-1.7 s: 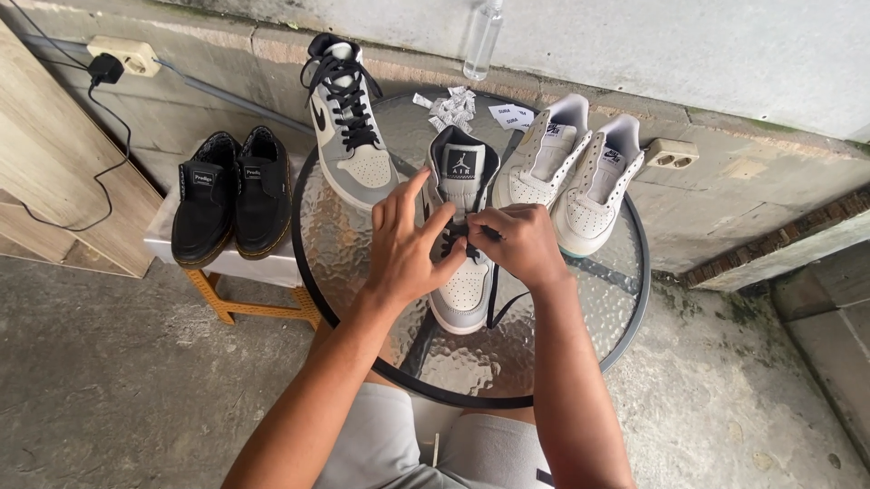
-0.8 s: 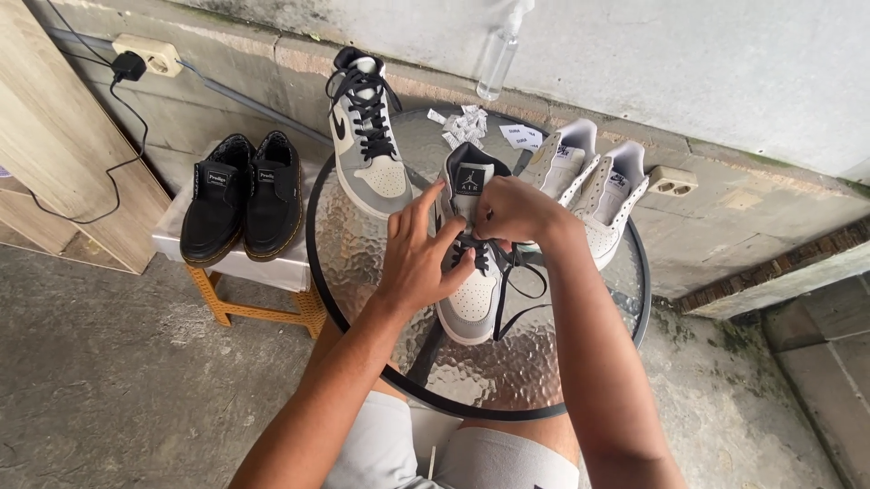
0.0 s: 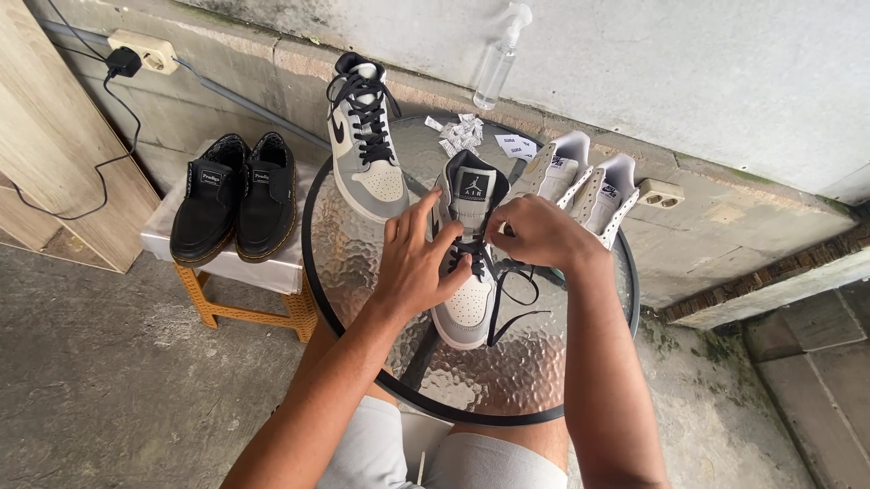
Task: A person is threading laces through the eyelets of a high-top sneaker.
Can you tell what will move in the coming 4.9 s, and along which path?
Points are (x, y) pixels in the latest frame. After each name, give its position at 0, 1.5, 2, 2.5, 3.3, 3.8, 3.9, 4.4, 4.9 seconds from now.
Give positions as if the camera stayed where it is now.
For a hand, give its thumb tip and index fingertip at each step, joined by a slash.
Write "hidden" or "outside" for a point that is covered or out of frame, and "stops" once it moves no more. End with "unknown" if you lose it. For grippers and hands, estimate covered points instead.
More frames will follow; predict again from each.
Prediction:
grey and white high-top sneaker: (466, 254) (469, 256) (477, 254) (484, 259) stops
black shoelace: (484, 261) (492, 266) (504, 265) (539, 270) (510, 261) (522, 277) (524, 279) (529, 284) (530, 290)
left hand: (467, 256)/(458, 231) (460, 248)/(461, 252) (475, 248)/(474, 253) (512, 270)/(503, 283) (483, 279)/(476, 300) (531, 375)/(512, 385) (539, 396)/(516, 404) (560, 401)/(544, 405) (547, 330)/(525, 333)
right hand: (484, 236)/(485, 239) (518, 270)/(516, 283) (535, 268)/(537, 265) (567, 255)/(568, 219) (516, 244)/(505, 232) (527, 243)/(521, 233) (530, 242)/(525, 236) (538, 235)/(533, 227) (553, 233)/(553, 225)

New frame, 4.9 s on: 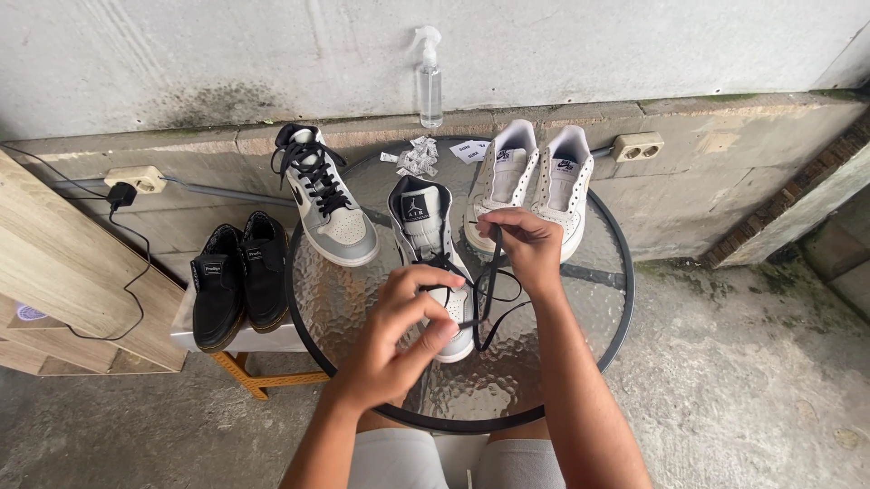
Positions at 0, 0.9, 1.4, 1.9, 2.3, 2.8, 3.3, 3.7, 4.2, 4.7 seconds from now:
black shoelace: (465, 289) (457, 309) (456, 292) (455, 284) (455, 283) (456, 281) (456, 282) (456, 282) (455, 280) (445, 276)
left hand: (453, 326)/(446, 333) (454, 214)/(450, 216) (427, 249)/(425, 245) (432, 250)/(433, 244) (433, 250)/(429, 247) (425, 249)/(423, 251) (431, 244)/(422, 242) (434, 247)/(431, 243) (422, 250)/(421, 253) (403, 263)/(400, 263)
right hand: (493, 227)/(486, 220) (459, 234)/(460, 234) (451, 245)/(451, 237) (447, 244)/(451, 235) (438, 241)/(448, 230) stops

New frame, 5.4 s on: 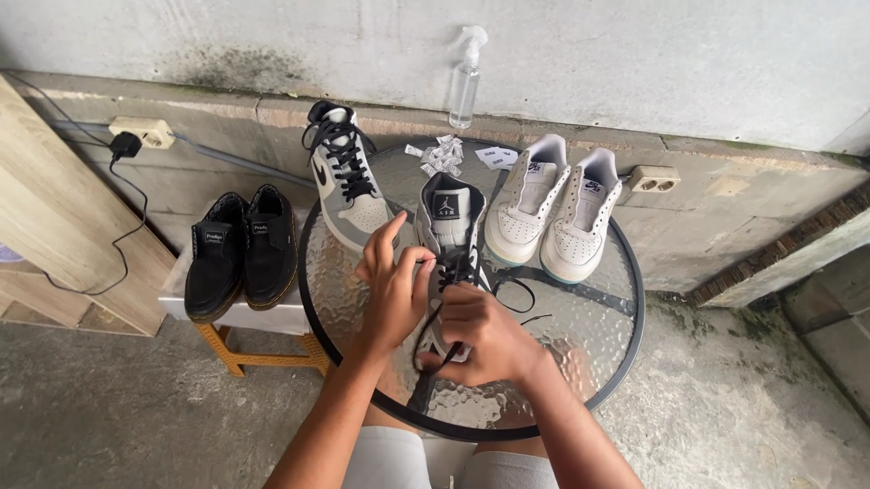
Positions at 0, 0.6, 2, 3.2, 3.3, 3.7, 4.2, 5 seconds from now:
black shoelace: (457, 277) (465, 287) (473, 284) (460, 276) (459, 276) (476, 281) (460, 272) (458, 270)
left hand: (428, 262)/(428, 263) (437, 261)/(436, 264) (441, 251)/(445, 254) (410, 275)/(398, 267) (424, 257)/(420, 249) (456, 248)/(457, 251) (433, 255)/(432, 261) (376, 281)/(372, 281)
right hand: (414, 362)/(458, 356) (536, 282)/(507, 273) (471, 246)/(483, 244) stops

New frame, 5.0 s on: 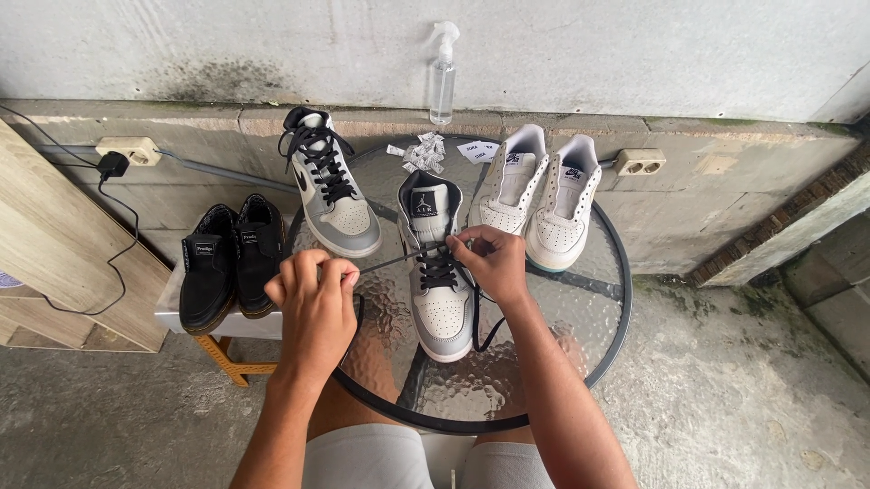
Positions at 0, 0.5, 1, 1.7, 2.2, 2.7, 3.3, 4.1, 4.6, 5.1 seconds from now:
left hand: (352, 281)/(348, 281) (341, 285)/(335, 287) (432, 250)/(422, 244) (424, 253)/(419, 258) (388, 267)/(387, 266) (352, 268)/(347, 271) (390, 269)/(385, 264) (437, 244)/(432, 248) (436, 249)/(430, 252) (429, 253)/(425, 255)
right hand: (450, 240)/(458, 241) (449, 241)/(457, 241) (447, 241)/(456, 242) (449, 240)/(458, 242) (447, 242)/(458, 244) (447, 244)/(457, 244) (463, 246)/(463, 242) (459, 254)/(458, 241) (447, 269)/(460, 238) (447, 271)/(461, 247)

